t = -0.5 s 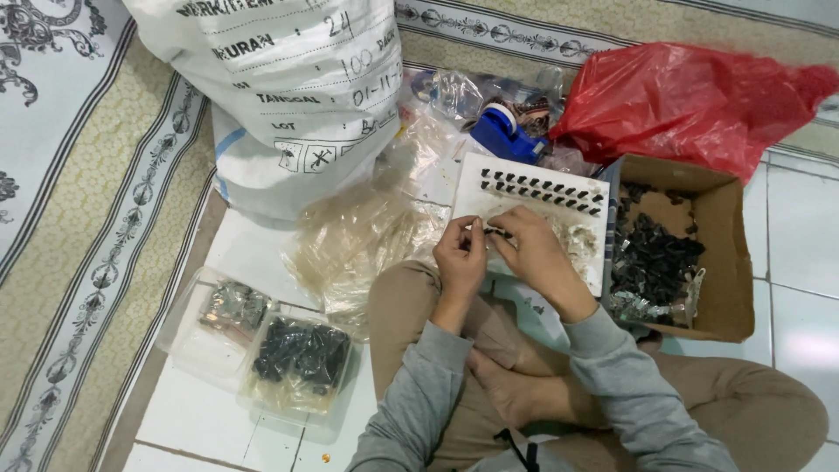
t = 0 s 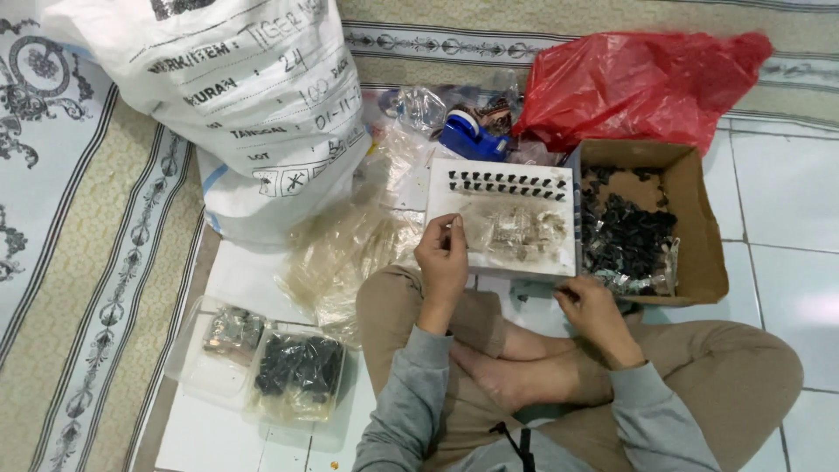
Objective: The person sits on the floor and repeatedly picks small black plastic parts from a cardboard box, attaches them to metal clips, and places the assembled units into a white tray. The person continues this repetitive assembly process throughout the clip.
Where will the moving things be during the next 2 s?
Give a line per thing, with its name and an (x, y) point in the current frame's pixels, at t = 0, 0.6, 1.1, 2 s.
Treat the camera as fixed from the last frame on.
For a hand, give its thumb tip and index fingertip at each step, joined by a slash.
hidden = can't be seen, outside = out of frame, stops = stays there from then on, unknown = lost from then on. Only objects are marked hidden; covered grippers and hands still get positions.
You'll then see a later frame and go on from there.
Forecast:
small black plastic part with metal clip: (566, 292) (565, 285) (580, 225) (548, 194)
left hand: (455, 223)/(462, 222) (471, 221)/(473, 221) (485, 232)/(482, 228) (530, 236)/(517, 234)
right hand: (557, 298)/(557, 290) (557, 282)/(551, 276) (576, 229)/(576, 218) (550, 200)/(548, 194)

